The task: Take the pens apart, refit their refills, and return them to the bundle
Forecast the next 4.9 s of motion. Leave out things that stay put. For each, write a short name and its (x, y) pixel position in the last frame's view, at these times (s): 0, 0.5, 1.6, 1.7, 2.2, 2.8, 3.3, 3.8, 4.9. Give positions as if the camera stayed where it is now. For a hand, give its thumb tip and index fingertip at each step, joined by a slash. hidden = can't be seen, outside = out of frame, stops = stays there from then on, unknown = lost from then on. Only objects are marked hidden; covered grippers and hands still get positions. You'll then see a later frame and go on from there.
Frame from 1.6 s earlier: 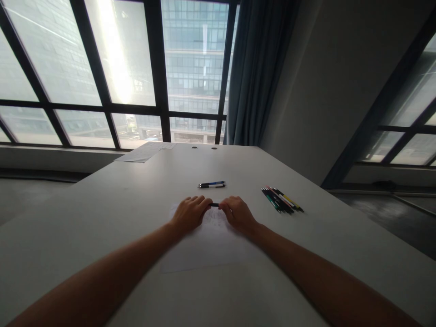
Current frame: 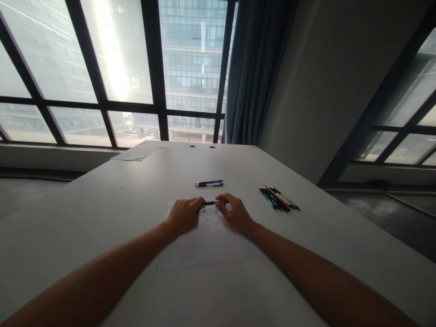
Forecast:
green pen with black grip: (200, 204) (200, 205) (202, 211) (202, 209) (201, 211) (183, 210) (182, 213) (184, 214) (181, 202)
thin pen refill: hidden hidden hidden hidden hidden (214, 205) (209, 210) (211, 213) (220, 199)
left hand: (202, 206)/(204, 205) (202, 206)/(203, 205) (204, 211)/(204, 211) (203, 210)/(204, 210) (212, 211)/(213, 204) (207, 207)/(205, 208) (204, 210)/(203, 212) (206, 214)/(204, 215) (190, 209)/(205, 191)
right hand: (217, 203)/(216, 201) (221, 203)/(219, 202) (228, 195)/(224, 193) (220, 202)/(218, 201) (216, 206)/(214, 208) (223, 202)/(222, 203) (231, 194)/(230, 195) (226, 200)/(227, 202) (230, 201)/(229, 204)

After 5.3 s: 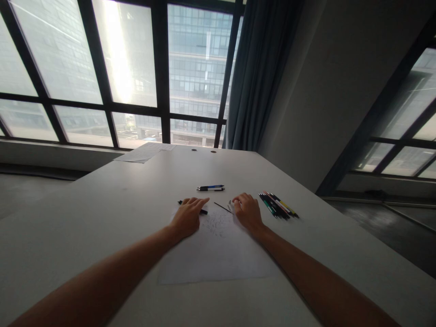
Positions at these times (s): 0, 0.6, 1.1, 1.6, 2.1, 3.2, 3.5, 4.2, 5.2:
small silver pen tip: (230, 202) (230, 202) hidden hidden hidden hidden hidden (227, 201) (216, 206)
left hand: (194, 216)/(210, 199) (201, 209)/(203, 208) (197, 201)/(199, 201) (199, 205)/(203, 207) (206, 209)/(211, 205) (204, 211)/(208, 212) stops
right hand: (236, 200)/(233, 204) (231, 208)/(232, 212) (233, 203)/(232, 207) (227, 202)/(226, 206) (224, 206)/(226, 207) (220, 206)/(219, 210) (215, 208)/(214, 210) (228, 203)/(225, 204) (219, 207)/(217, 208)

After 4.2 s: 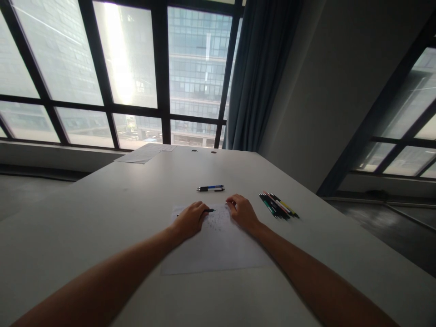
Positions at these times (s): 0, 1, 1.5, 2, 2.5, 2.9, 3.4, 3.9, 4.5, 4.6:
green pen with black grip: (196, 213) (202, 210) (202, 211) (203, 213) (201, 213) (218, 202) (232, 208) (224, 218) (227, 212) (235, 210)
small silver pen tip: (228, 202) (217, 207) (216, 209) hidden hidden hidden hidden hidden hidden hidden
right hand: (229, 203)/(226, 204) (220, 207)/(217, 208) (216, 208)/(216, 210) (216, 211)/(218, 212) (214, 212)/(215, 215) (227, 198)/(226, 202) (214, 219)/(226, 218) (207, 247)/(219, 232) (211, 232)/(221, 222) (218, 213)/(228, 214)

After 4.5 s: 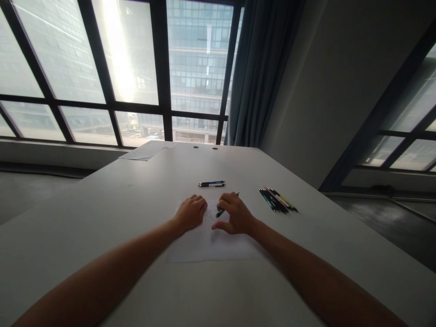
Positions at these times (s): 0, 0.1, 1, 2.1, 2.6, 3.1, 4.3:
green pen with black grip: (227, 205) (234, 204) (245, 199) (221, 202) (282, 182) (293, 201) (290, 202)
white pen with black grip: (212, 185) (212, 185) (212, 185) (212, 185) (212, 185) (212, 185) (215, 195)
left hand: (206, 205)/(206, 209) (206, 205)/(206, 209) (206, 206)/(206, 210) (218, 223)/(226, 220) (210, 208)/(216, 207) (205, 206)/(207, 207) (211, 202)/(211, 196)
right hand: (211, 224)/(221, 215) (218, 206)/(228, 208) (231, 209)/(235, 210) (222, 203)/(218, 191) (277, 182)/(279, 173) (290, 195)/(286, 195) (220, 200)/(217, 199)

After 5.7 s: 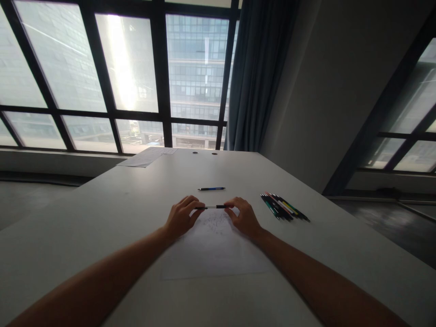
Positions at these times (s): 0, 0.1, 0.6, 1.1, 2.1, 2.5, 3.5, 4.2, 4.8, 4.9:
white pen with black grip: (212, 207) (212, 207) (210, 207) (206, 215) (204, 214) (203, 214) (192, 213) stops
small silver pen tip: hidden hidden hidden hidden (216, 213) (215, 213) (216, 213) (233, 202) hidden hidden
left hand: (203, 208)/(205, 207) (203, 209)/(204, 208) (199, 203)/(197, 210) (212, 217)/(212, 214) (210, 215)/(211, 213) (210, 215)/(211, 213) (212, 215)/(201, 216) (213, 214)/(200, 221) stops
right hand: (227, 208)/(224, 207) (227, 209)/(224, 208) (226, 206)/(224, 210) (216, 214)/(218, 223) (216, 213)/(217, 213) (218, 213)/(217, 214) (216, 214)/(215, 214) (238, 204)/(231, 204) (223, 211)/(220, 208) (217, 217)/(214, 216)

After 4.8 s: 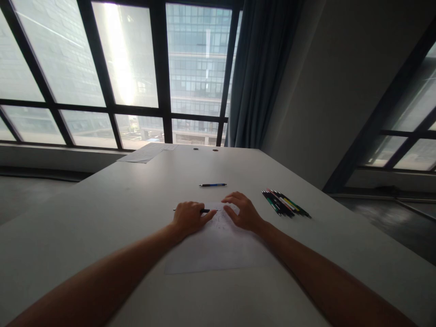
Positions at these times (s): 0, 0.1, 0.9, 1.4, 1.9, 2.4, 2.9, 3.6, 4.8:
left hand: (215, 211)/(201, 217) (216, 211)/(201, 216) (215, 210)/(201, 216) (215, 210)/(201, 216) (199, 208)/(205, 202) (195, 212)/(207, 200) (202, 207)/(207, 207) (200, 201)/(204, 199) (201, 208)/(212, 203)
right hand: (226, 206)/(222, 204) (219, 213)/(217, 212) (234, 202)/(234, 204) (220, 210)/(218, 212) (239, 198)/(239, 200) (246, 190)/(241, 193) (229, 207)/(230, 208) (234, 200)/(231, 203) (234, 202)/(232, 204)

